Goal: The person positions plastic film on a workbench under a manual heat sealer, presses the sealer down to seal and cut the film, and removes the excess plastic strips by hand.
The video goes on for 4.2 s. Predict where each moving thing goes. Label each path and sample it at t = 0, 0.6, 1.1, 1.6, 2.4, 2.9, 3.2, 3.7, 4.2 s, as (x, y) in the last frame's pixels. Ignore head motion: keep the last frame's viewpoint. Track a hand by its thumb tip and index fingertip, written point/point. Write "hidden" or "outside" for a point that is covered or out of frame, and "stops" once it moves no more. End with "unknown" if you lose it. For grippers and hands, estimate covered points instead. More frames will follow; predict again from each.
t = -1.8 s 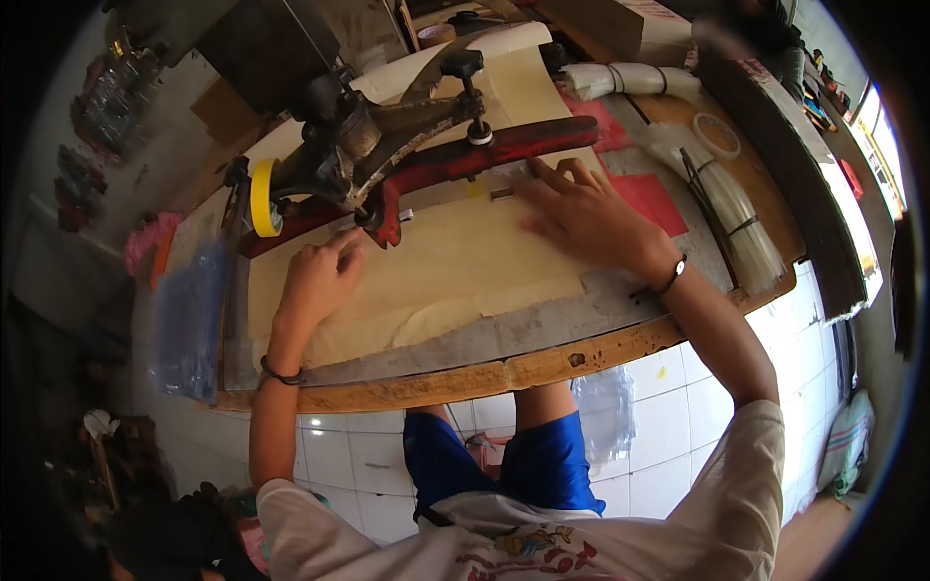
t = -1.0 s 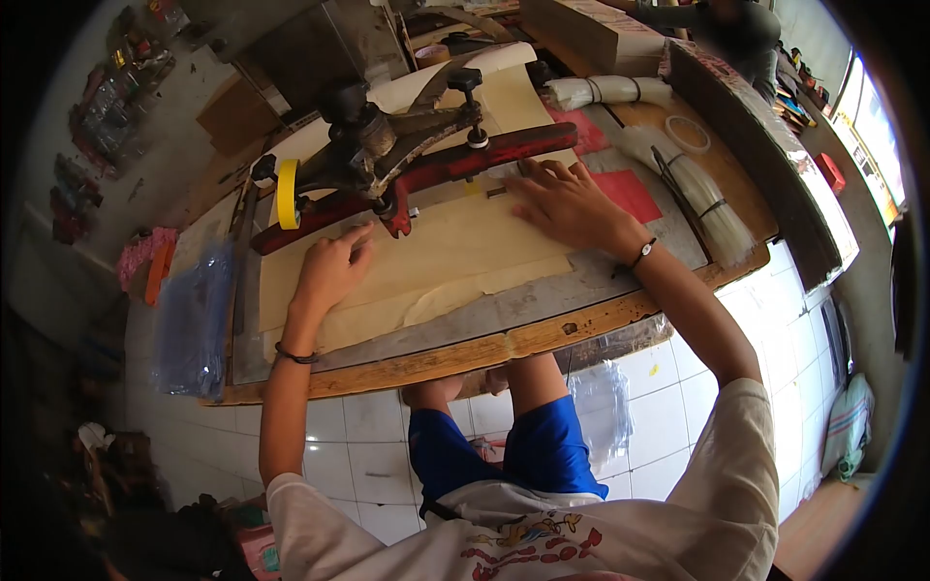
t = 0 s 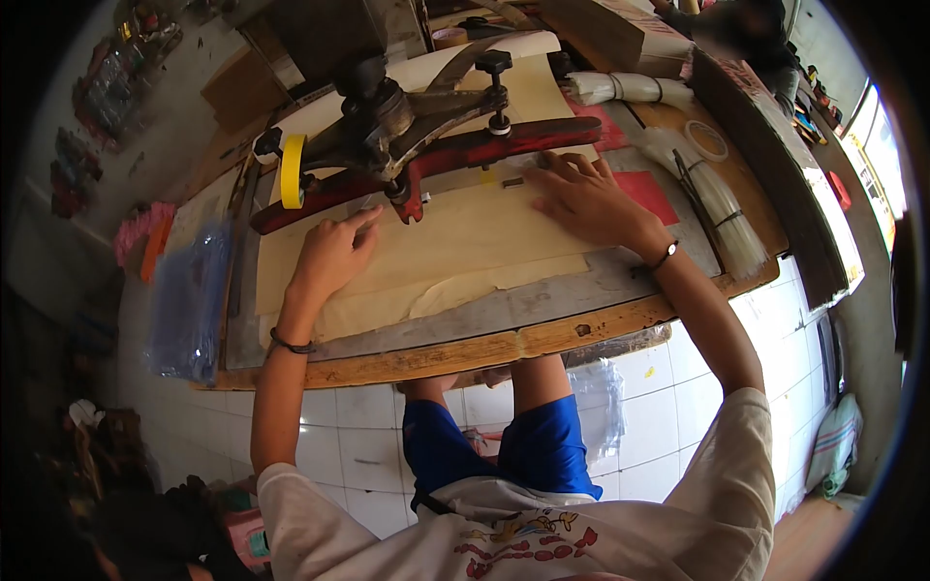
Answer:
left hand: (372, 231)/(377, 211) (370, 226)/(373, 210) (369, 229)/(377, 211) (370, 229)/(376, 211) (363, 228)/(359, 226) (369, 228)/(351, 201) (370, 227)/(356, 193) (373, 227)/(361, 194) (379, 229)/(371, 198)
right hand: (540, 205)/(531, 173) (539, 204)/(531, 172) (540, 204)/(536, 170) (537, 202)/(533, 167) (523, 198)/(526, 155) (520, 199)/(526, 156) (519, 198)/(524, 150) (518, 200)/(524, 150) (519, 198)/(509, 161)

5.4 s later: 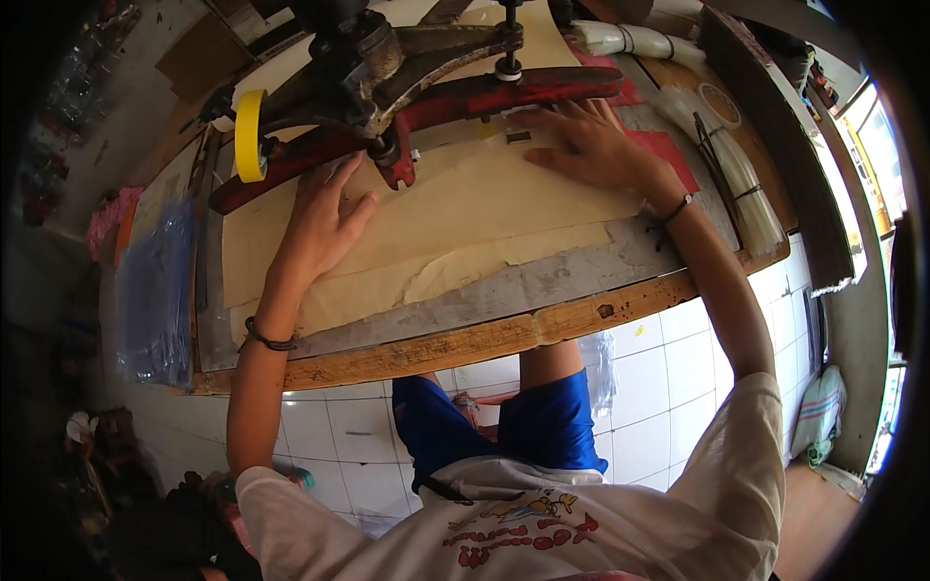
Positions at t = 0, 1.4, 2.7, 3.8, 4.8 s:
left hand: (370, 198)/(355, 155) (375, 195)/(353, 152) (387, 231)/(350, 159) (381, 229)/(343, 164) (379, 226)/(350, 165)

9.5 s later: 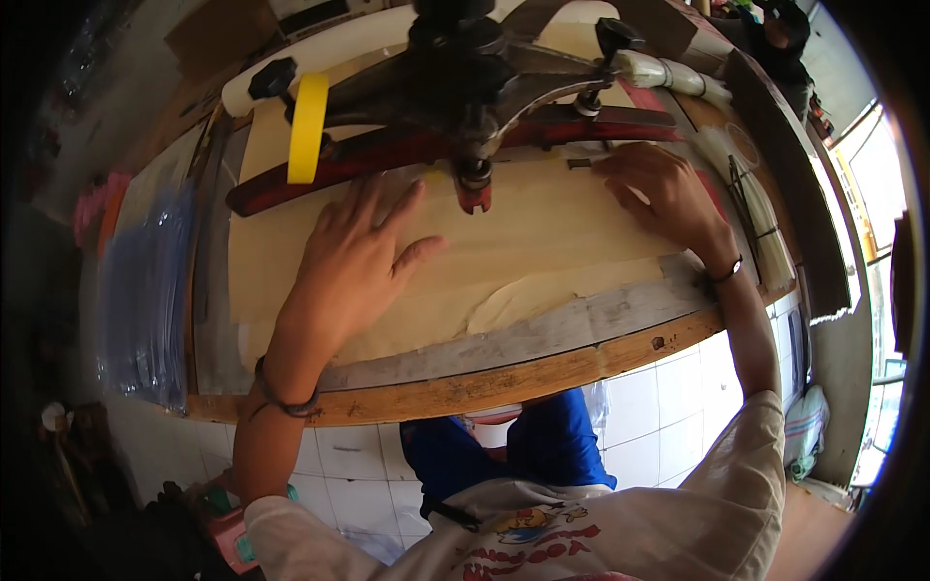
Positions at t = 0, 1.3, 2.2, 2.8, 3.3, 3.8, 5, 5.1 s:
long steel ruler: (205, 232) (205, 232) (205, 232) (205, 232) (205, 232) (205, 232) (201, 317) (212, 310)
clear plastic film sheet: (501, 218) (472, 229) (483, 224) (483, 225) (488, 208) (486, 200) (461, 194) (461, 194)
left hand: (430, 248)/(410, 178) (448, 267)/(444, 253) (432, 269)/(430, 259) (432, 267)/(430, 256) (420, 239)/(393, 174) (430, 231)/(391, 179) (252, 438)/(231, 429) (263, 455)/(233, 444)
right hand: (615, 187)/(600, 165) (594, 263)/(596, 252) (600, 237)/(592, 222) (598, 245)/(592, 231) (613, 194)/(600, 157) (606, 195)/(595, 150) (617, 195)/(603, 157) (620, 199)/(606, 165)

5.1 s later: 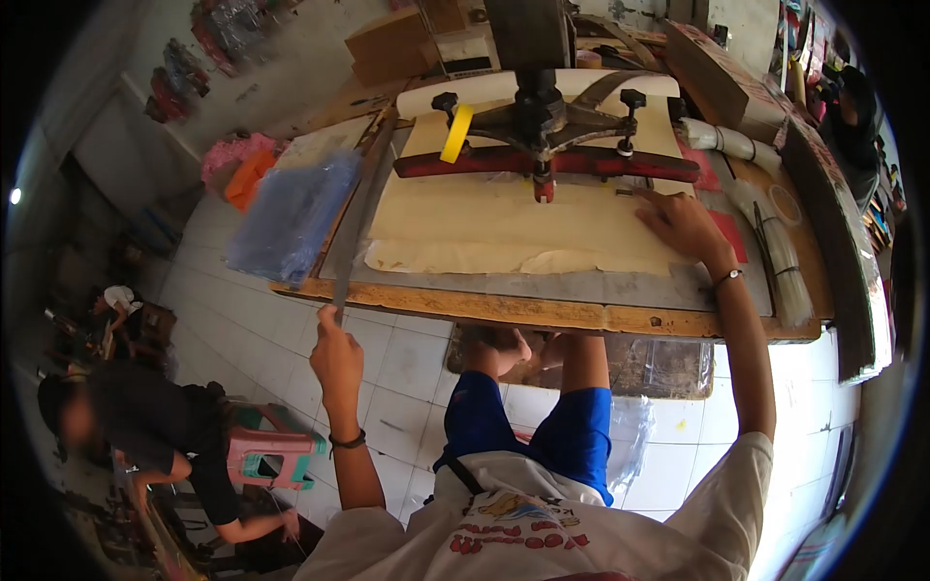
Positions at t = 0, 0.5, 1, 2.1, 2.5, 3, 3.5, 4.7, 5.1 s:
long steel ruler: (362, 221) (207, 227) (855, 194) (837, 206) (831, 241) stops
clear plastic film sheet: (545, 209) (545, 209) (545, 209) (545, 209) (545, 209) (554, 226) (555, 236) stops
left hand: (344, 332)/(326, 315) (346, 354)/(330, 320) (783, 328)/(792, 310) (847, 254)/(842, 277) (772, 290)/(755, 270) (680, 260)/(682, 244) (676, 259)/(675, 229) (671, 247)/(662, 204) (669, 237)/(668, 199)
right hand: (643, 215)/(640, 194) (647, 217)/(644, 200) (645, 217)/(640, 197) (653, 207)/(648, 195) (649, 217)/(643, 209) (659, 209)/(655, 203) (666, 204)/(660, 196) (649, 207)/(653, 177) (650, 198)/(649, 169)

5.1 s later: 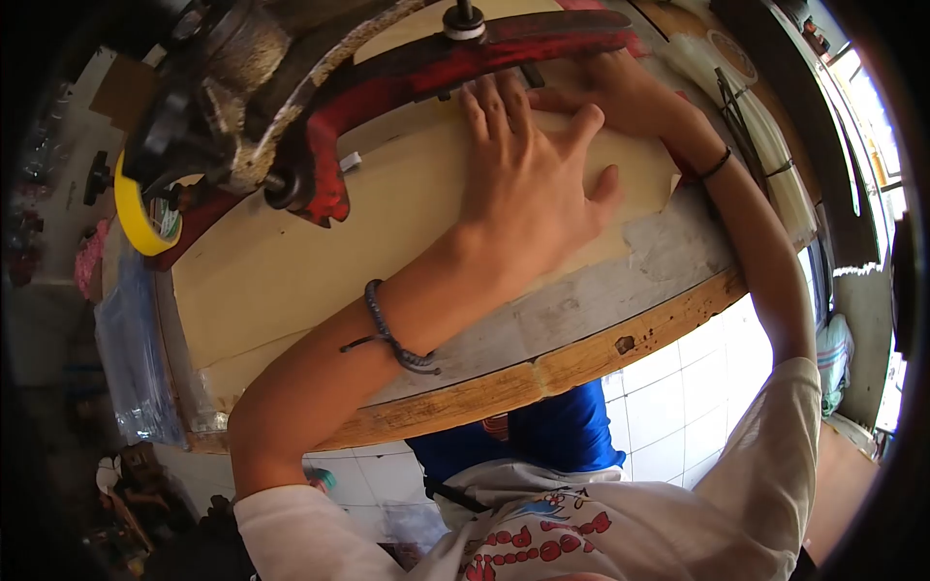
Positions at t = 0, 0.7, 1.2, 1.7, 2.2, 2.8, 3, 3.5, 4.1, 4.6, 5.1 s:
clear plastic film sheet: (414, 196) (417, 186) (416, 186) (414, 186) (409, 188) (392, 183) (378, 197) (375, 196) (386, 210) (407, 194) (405, 193)
left hand: (602, 166)/(580, 98) (594, 164)/(582, 111) (592, 163)/(562, 117) (598, 167)/(553, 103) (595, 160)/(557, 111) (595, 148)/(555, 99) (579, 198)/(546, 140) (277, 258)/(258, 219) (297, 233)/(274, 177) (308, 248)/(284, 180) (308, 250)/(285, 180)
right hand: (541, 102)/(522, 50) (535, 109)/(504, 54) (541, 90)/(514, 28) (542, 87)/(514, 29) (542, 97)/(520, 51) (541, 95)/(521, 60) (540, 92)/(520, 49) (545, 101)/(534, 63) (535, 113)/(500, 77) (544, 121)/(533, 61) (532, 125)/(529, 72)

